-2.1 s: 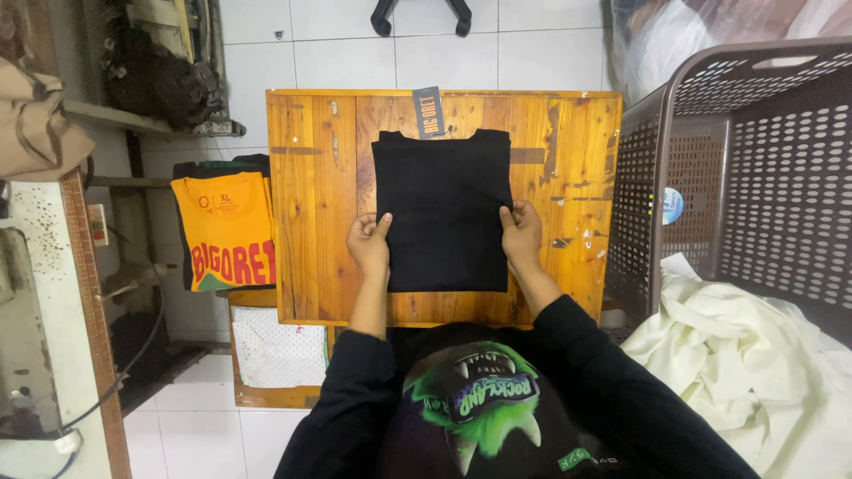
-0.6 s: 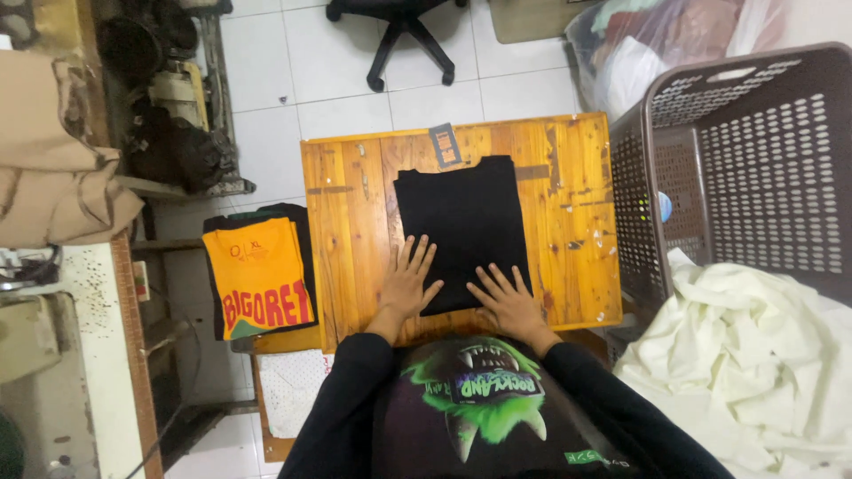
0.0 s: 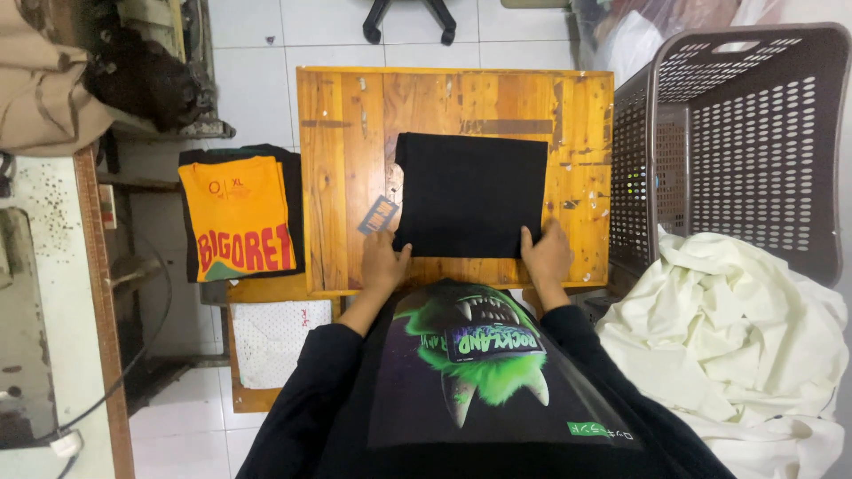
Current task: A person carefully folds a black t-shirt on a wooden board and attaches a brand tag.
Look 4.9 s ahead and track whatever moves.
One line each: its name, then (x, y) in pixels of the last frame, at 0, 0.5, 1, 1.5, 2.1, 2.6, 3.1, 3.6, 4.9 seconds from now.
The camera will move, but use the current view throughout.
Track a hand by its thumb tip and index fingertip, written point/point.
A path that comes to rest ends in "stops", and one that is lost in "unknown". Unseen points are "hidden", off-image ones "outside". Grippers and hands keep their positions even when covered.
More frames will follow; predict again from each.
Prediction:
folded black t-shirt with hang tag: (471, 196) (473, 196) (458, 228) (448, 212) (451, 206) (451, 207) (455, 198) (461, 199) (436, 202)
left hand: (411, 248)/(389, 234) (406, 239)/(392, 228) (371, 176)/(372, 178) (403, 252)/(385, 220) (376, 190)/(367, 176) (397, 153)/(391, 142) (399, 146)/(394, 137) (421, 232)/(414, 195) (403, 287)/(413, 255)
right hand: (523, 230)/(549, 214) (539, 246)/(557, 223) (542, 207)/(550, 190) (480, 247)/(491, 217) (517, 205)/(524, 189) (517, 163)/(520, 157) (525, 158)/(530, 153) (480, 226)/(487, 195) (453, 156)/(446, 121)

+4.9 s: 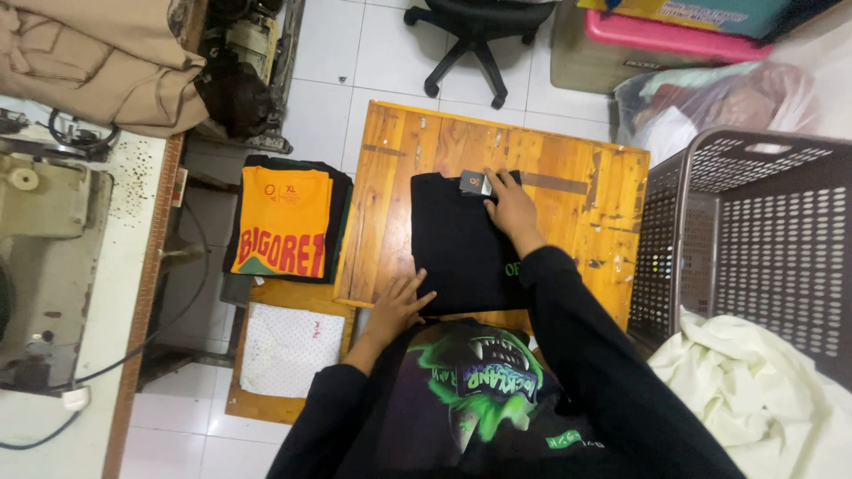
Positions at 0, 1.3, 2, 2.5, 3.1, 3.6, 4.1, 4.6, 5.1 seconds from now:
folded black t-shirt with hang tag: (466, 243) (475, 265) (483, 298) (486, 302) (488, 298) (490, 300) (488, 297) (487, 286) (490, 292)
left hand: (423, 321)/(437, 291) (429, 263)/(423, 259) (450, 305)/(433, 296) (451, 314)/(422, 303) (458, 302)/(453, 289) (440, 286)/(426, 272) (419, 281)/(417, 284) (444, 287)/(436, 283) (442, 292)/(419, 276)
right hand: (488, 205)/(485, 173) (454, 202)/(440, 196) (445, 243)/(440, 233) (458, 253)/(452, 241) (462, 249)/(458, 243) (474, 255)/(467, 265) (450, 261)/(443, 253) (431, 226)/(431, 220) (428, 253)/(415, 234)

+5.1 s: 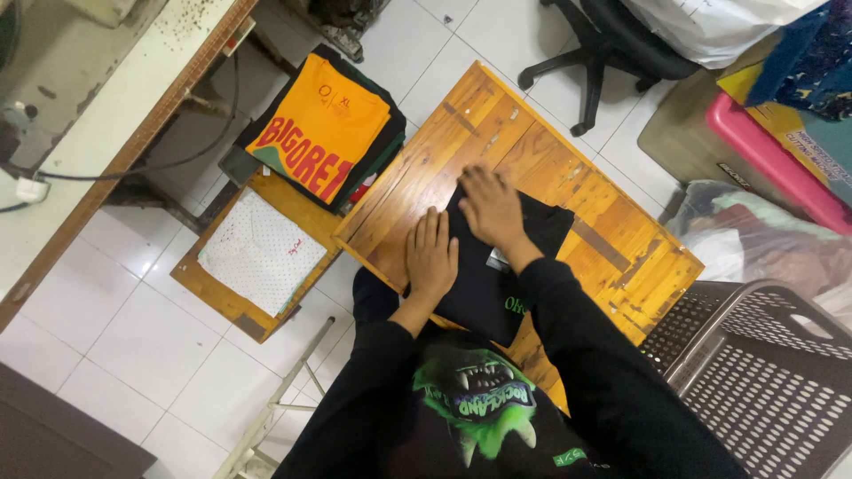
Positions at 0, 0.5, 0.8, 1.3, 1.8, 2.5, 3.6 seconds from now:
folded black t-shirt with hang tag: (495, 263) (494, 244) (502, 240) (486, 236) (488, 268) (425, 317) (356, 317)
left hand: (453, 237)/(441, 210) (457, 250)/(455, 216) (463, 235)/(461, 206) (451, 202)/(447, 199) (449, 255)/(449, 245) (386, 339)/(378, 321) (352, 344)/(323, 353)
right hand: (465, 194)/(464, 170) (531, 225)/(550, 199) (560, 235)/(577, 218) (522, 257)/(529, 255) (533, 271)/(534, 268) (469, 297)/(468, 286) (402, 325)/(406, 323)

